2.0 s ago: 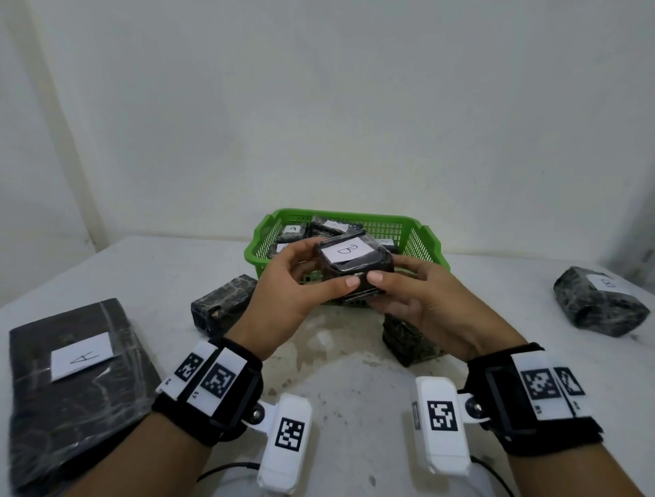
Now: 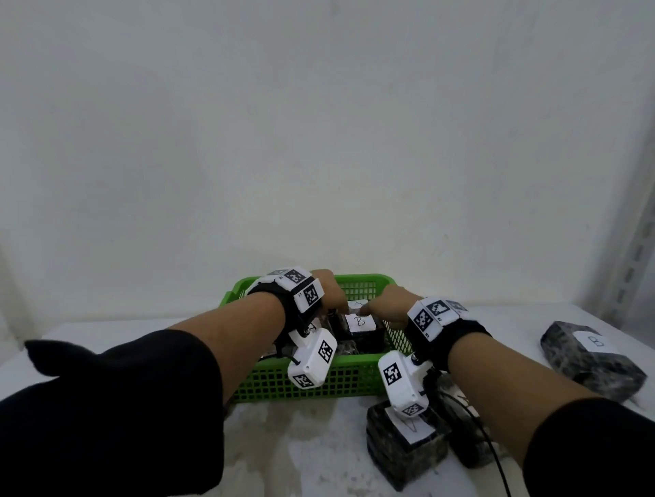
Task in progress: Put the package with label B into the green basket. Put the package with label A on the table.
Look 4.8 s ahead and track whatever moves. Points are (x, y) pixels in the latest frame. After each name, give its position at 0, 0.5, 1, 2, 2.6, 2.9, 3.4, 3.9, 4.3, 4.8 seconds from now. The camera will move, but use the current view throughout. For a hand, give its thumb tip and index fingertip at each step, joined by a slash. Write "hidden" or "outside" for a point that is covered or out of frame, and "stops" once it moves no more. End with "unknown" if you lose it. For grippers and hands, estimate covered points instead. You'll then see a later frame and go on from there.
flat black wrapped package with black letter A: (466, 428) (466, 428) (484, 426) (527, 379) (308, 365) (304, 391) (316, 410) (320, 415) (322, 423) (316, 420)
left hand: (344, 310)/(333, 308) (397, 324)/(386, 307) (456, 427)/(450, 393) (521, 387)/(487, 355) (290, 363)/(299, 342) (291, 377)/(298, 360) (303, 400)/(308, 376) (309, 422)/(301, 360) (305, 396)/(301, 366) (301, 404)/(299, 378)
right hand: (361, 310)/(379, 315) (405, 327)/(414, 280) (464, 434)/(478, 395) (525, 381)/(512, 353) (324, 354)/(322, 340) (313, 379)/(317, 356) (329, 402)/(339, 356) (339, 392)/(330, 377) (330, 392)/(329, 376) (326, 404)/(328, 373)

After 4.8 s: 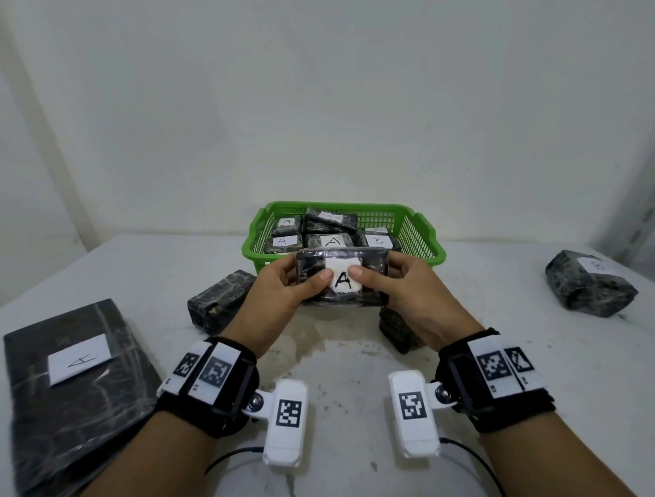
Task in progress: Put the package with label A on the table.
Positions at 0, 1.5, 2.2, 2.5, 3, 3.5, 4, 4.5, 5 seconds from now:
flat black wrapped package with black letter A: (343, 276) (347, 267) (347, 275) (347, 276) (356, 273) (355, 250) (350, 269) (346, 276) (342, 280)
left hand: (330, 272)/(327, 261) (331, 270)/(321, 247) (330, 269)/(331, 261) (320, 262)/(329, 259) (327, 273)/(328, 252) (324, 268)/(330, 247) (341, 263)/(352, 262) (338, 275)/(349, 261) (332, 268)/(327, 247)
right hand: (350, 273)/(351, 259) (367, 272)/(356, 251) (358, 272)/(351, 261) (359, 277)/(352, 261) (366, 267)/(367, 247) (373, 243)/(347, 247) (357, 254)/(340, 261) (348, 271)/(338, 265) (347, 286)/(349, 267)

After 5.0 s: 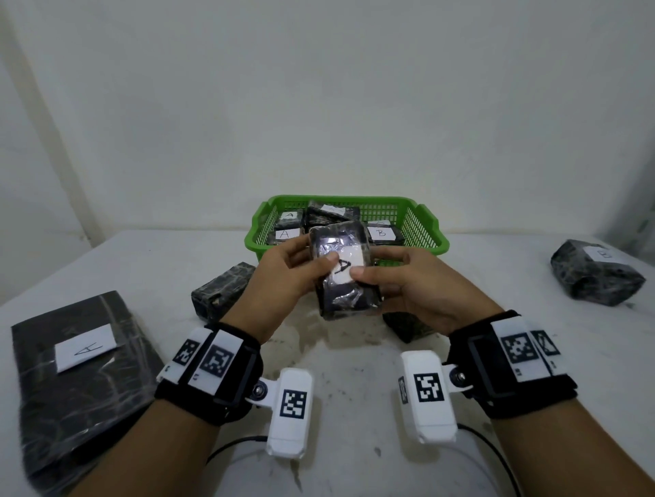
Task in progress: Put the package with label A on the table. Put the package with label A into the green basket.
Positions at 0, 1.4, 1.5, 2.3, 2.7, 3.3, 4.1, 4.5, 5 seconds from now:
flat black wrapped package with black letter A: (345, 268) (345, 266) (344, 273) (358, 260) (541, 267) outside outside outside (651, 293)
left hand: (335, 256)/(330, 236) (340, 260)/(355, 250) (340, 262)/(350, 251) (328, 222)/(344, 232) (519, 230)/(521, 260) outside outside/(647, 278) outside (584, 246)/(540, 222)
right hand: (350, 274)/(351, 256) (352, 257)/(343, 251) (350, 262)/(349, 246) (379, 245)/(377, 244) (567, 244)/(553, 257) outside outside outside (654, 269)/outside

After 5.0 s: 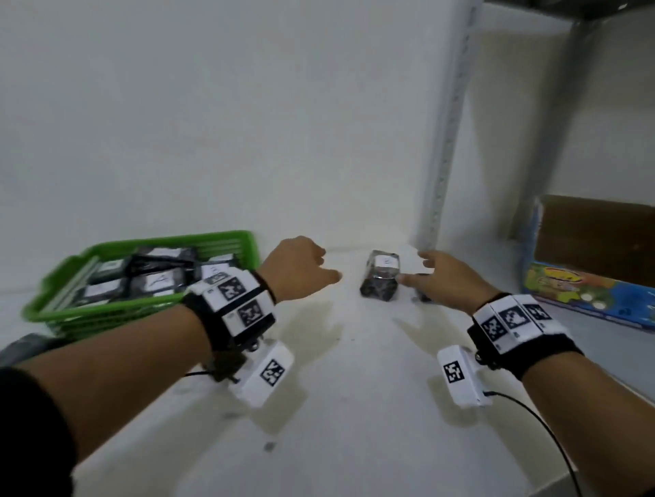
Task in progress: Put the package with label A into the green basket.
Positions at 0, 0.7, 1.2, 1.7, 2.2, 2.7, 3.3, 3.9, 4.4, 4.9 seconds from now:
chunky dark wrapped package with red letter A: (225, 363) (239, 339) (190, 325) (159, 326) (166, 327) (160, 325) (161, 318) (167, 324) stops
left hand: (339, 270)/(320, 251) (226, 369)/(209, 354) (158, 339)/(163, 309) (112, 327)/(121, 307) (119, 335)/(136, 318) (113, 333)/(135, 317) (119, 348)/(117, 302) (118, 331)/(132, 315) stops
right hand: (393, 278)/(416, 254) (237, 361)/(227, 320) (158, 331)/(183, 299) (130, 324)/(141, 307) (129, 324)/(145, 313) (128, 333)/(146, 311) (132, 343)/(154, 294) (137, 325)/(147, 312) (137, 327)/(148, 311) (132, 332)/(143, 314)

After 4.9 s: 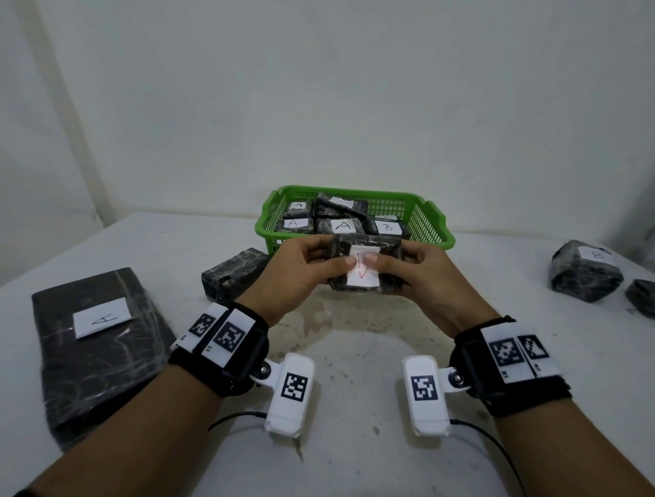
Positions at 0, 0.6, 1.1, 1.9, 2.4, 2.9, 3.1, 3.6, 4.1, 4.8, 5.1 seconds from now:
chunky dark wrapped package with red letter A: (365, 263) (363, 257) (367, 262) (367, 262) (369, 270) (368, 264) (368, 266) (363, 248) (363, 257) stops
left hand: (351, 260)/(353, 248) (349, 273)/(347, 236) (356, 261)/(350, 237) (350, 266)/(352, 242) (351, 262)/(351, 241) (352, 264)/(351, 243) (354, 269)/(353, 245) (361, 265)/(350, 232) (356, 252)/(351, 245) (353, 286)/(342, 223) (361, 270)/(351, 218)
right hand: (369, 260)/(365, 248) (365, 255)/(361, 246) (377, 258)/(368, 245) (374, 271)/(374, 241) (369, 271)/(366, 254) (372, 272)/(369, 250) (370, 266)/(372, 245) (380, 243)/(359, 247) (369, 249)/(365, 244) (375, 242)/(363, 246) (378, 253)/(378, 231)

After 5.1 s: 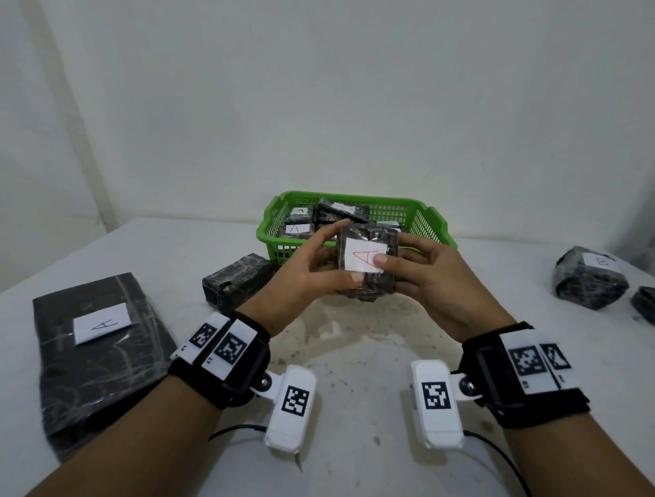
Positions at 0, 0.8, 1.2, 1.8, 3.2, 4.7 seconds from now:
chunky dark wrapped package with red letter A: (366, 260) (364, 269) (364, 259) (356, 260) (416, 223) (399, 239)
left hand: (362, 277)/(352, 224) (348, 257)/(356, 262) (359, 258)/(362, 252) (352, 248)/(356, 259) (301, 205)/(288, 194) (278, 225)/(271, 226)
right hand: (379, 260)/(379, 237) (377, 262)/(364, 253) (378, 263)/(364, 253) (357, 281)/(364, 244) (428, 205)/(433, 205) (389, 244)/(425, 233)

